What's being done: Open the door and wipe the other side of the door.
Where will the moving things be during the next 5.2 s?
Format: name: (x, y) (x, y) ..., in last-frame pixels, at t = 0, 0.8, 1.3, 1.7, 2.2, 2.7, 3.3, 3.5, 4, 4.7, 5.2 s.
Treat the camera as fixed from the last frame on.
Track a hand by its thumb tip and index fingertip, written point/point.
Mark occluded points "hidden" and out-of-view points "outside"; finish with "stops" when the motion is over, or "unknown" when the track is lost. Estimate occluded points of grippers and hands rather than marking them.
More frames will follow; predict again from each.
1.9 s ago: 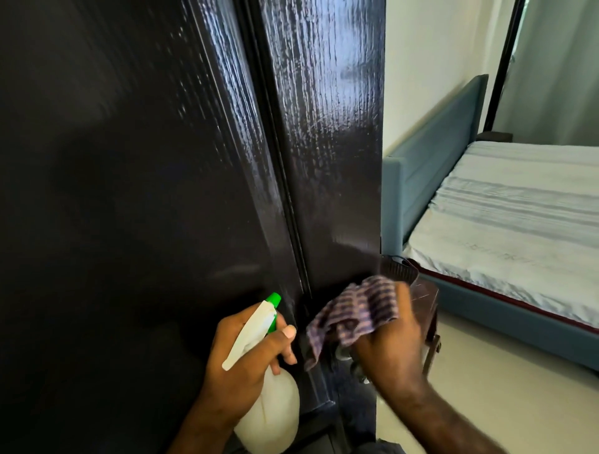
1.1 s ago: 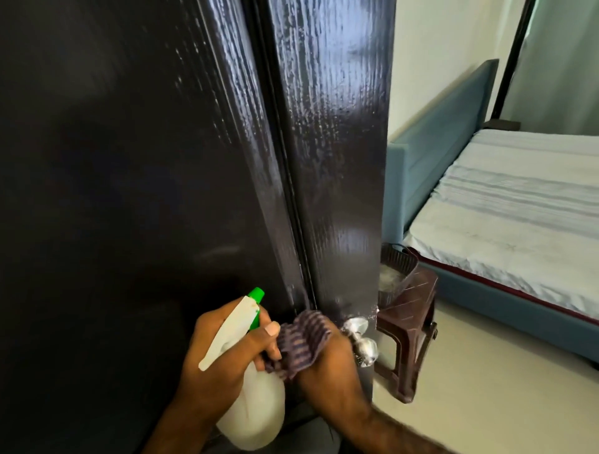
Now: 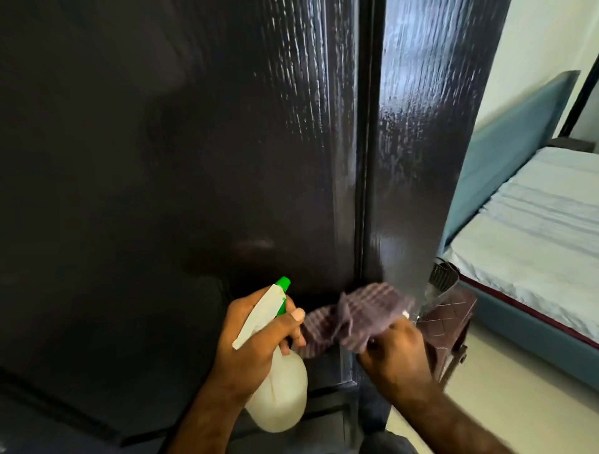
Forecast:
white spray bottle with green nozzle: (274, 365) (300, 350) (316, 287) (287, 304) (300, 367) (298, 414) (297, 451) (300, 439) (296, 431) (285, 433) outside
pink and blue checked cloth: (358, 316) (432, 183) (390, 214) (341, 210) (339, 267) (350, 378) (357, 375) (357, 361) (355, 363) (343, 364) (293, 365)
left hand: (296, 312)/(298, 320) (329, 274)/(327, 298) (358, 188)/(351, 218) (312, 239)/(315, 249) (313, 328)/(312, 326) (323, 385)/(320, 383) (331, 412)/(326, 413) (329, 405)/(323, 405) (322, 394)/(317, 393) (304, 395)/(300, 396) (261, 424)/(253, 414)
right hand: (351, 328)/(355, 315) (438, 184)/(459, 155) (389, 198)/(401, 162) (352, 244)/(359, 230) (343, 291)/(354, 267) (344, 389)/(337, 388) (350, 384)/(348, 380) (348, 373)/(349, 373) (350, 375)/(349, 371) (331, 378)/(337, 369) (286, 391)/(291, 392)

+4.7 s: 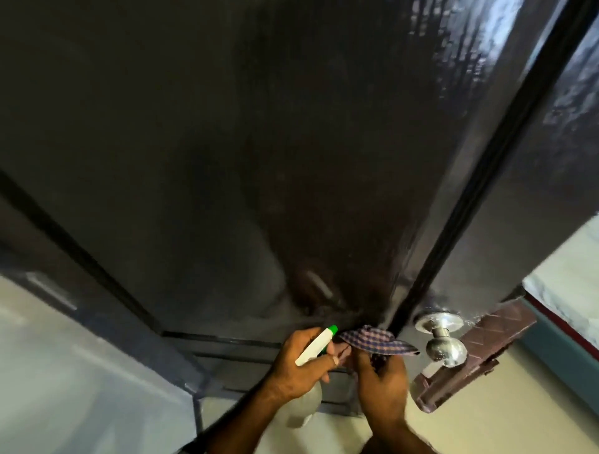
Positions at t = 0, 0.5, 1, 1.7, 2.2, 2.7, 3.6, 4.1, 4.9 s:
white spray bottle with green nozzle: (305, 384) (270, 396) (260, 407) (268, 400) (267, 382) (267, 363) (208, 376) (176, 380) (133, 376)
pink and blue checked cloth: (376, 342) (327, 326) (338, 339) (337, 337) (337, 321) (337, 303) (266, 302) (223, 308) (76, 243)
left hand: (331, 357)/(327, 357) (284, 368)/(280, 357) (268, 367)/(273, 367) (283, 371)/(280, 373) unknown
right hand: (360, 351)/(368, 344) (316, 348)/(319, 350) (322, 350)/(330, 330) (331, 338)/(337, 323) unknown

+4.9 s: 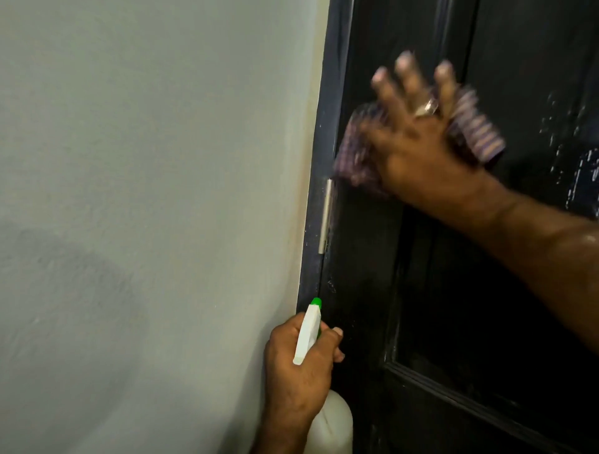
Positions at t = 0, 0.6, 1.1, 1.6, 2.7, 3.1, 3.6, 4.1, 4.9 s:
white spray bottle with green nozzle: (323, 398) (324, 394) (321, 389) (324, 413) outside outside outside outside outside
pink and blue checked cloth: (412, 140) (409, 139) (383, 135) (336, 188) (338, 284) (340, 261) (354, 288) (474, 363) outside
left hand: (331, 324)/(332, 333) (329, 320)/(332, 326) (324, 314)/(328, 321) (327, 339)/(328, 342) (328, 385)/(325, 388) (322, 398)/(324, 403) (346, 408)/(346, 414) (385, 407)/(385, 421) outside
right hand: (367, 161)/(366, 122) (348, 177)/(349, 132) (327, 166)/(321, 130) (320, 208)/(303, 188) (343, 321)/(334, 282) (354, 319)/(327, 284) (372, 325)/(354, 289) (494, 413)/(467, 351) outside

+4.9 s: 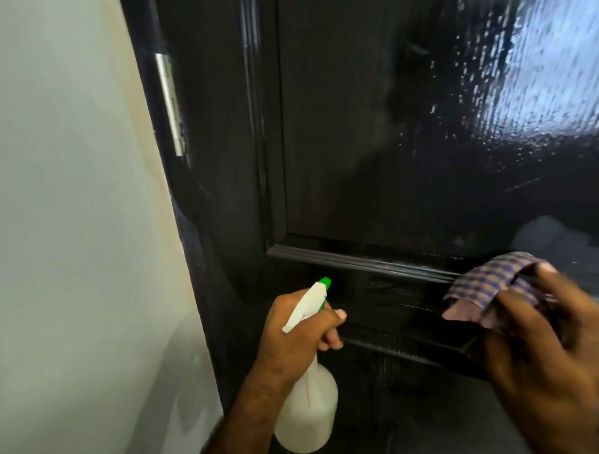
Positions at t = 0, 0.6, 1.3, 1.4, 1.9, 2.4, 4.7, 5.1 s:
white spray bottle with green nozzle: (308, 374) (469, 398) outside outside outside (532, 417) (353, 344) (317, 329)
pink and blue checked cloth: (496, 288) outside outside outside outside (575, 296) (497, 280) (458, 266)
left hand: (343, 311)/(339, 327) (528, 334)/(516, 354) outside outside outside (577, 346)/(556, 354) (387, 296)/(377, 298) (346, 281)/(340, 285)
right hand: (509, 320)/(512, 288) outside outside outside outside (580, 334)/(592, 290) (499, 266)/(504, 267) (444, 257)/(458, 256)

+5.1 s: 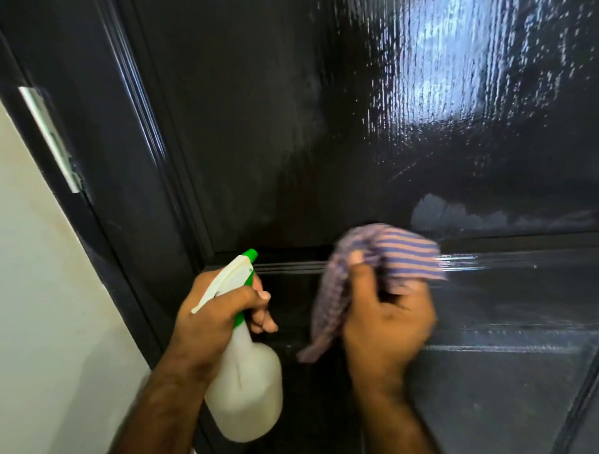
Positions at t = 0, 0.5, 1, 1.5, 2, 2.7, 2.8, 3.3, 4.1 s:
white spray bottle with green nozzle: (241, 356) (258, 358) (336, 342) (334, 342) (268, 400) (167, 411) (162, 402) (163, 416) outside
pink and blue checked cloth: (376, 262) (350, 267) (568, 220) (590, 198) (428, 190) (203, 295) (136, 185) (116, 216) (265, 379)
left hand: (268, 299)/(264, 303) (285, 302)/(284, 308) (368, 285)/(363, 288) (352, 285)/(350, 287) (284, 324)/(282, 341) (153, 352)/(158, 353) (149, 345)/(151, 342) (160, 369)/(153, 364) (211, 424)/(212, 438)
right hand: (364, 255)/(375, 253) (321, 268)/(321, 273) (527, 227)/(542, 216) (556, 214)/(580, 175) (421, 214)/(427, 166) (197, 273)/(156, 238) (137, 194)/(95, 136) (124, 233)/(91, 200) (262, 398)/(241, 378)

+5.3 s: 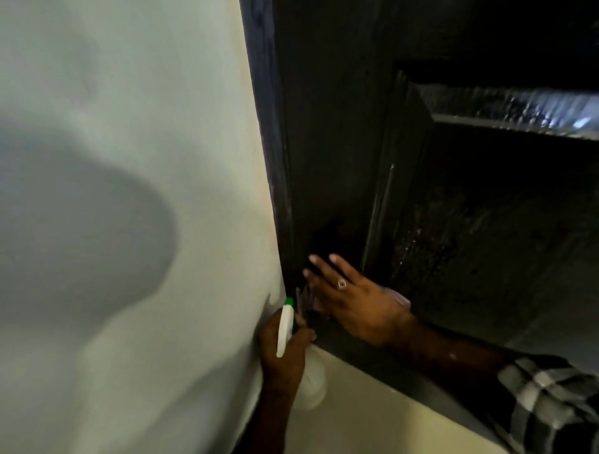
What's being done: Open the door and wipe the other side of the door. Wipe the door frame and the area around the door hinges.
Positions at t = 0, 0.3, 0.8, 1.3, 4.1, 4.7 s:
white spray bottle with green nozzle: (301, 363) (307, 378) (308, 405) (309, 405) hidden hidden
pink and blue checked cloth: (351, 300) (281, 210) (307, 321) (328, 340) hidden hidden
left hand: (309, 333)/(294, 322) (311, 343)/(296, 341) (318, 388)/(313, 383) (316, 386)/(312, 382) unknown
right hand: (330, 290)/(306, 267) (298, 211)/(292, 188) (314, 323)/(307, 306) (333, 348)/(327, 329) unknown

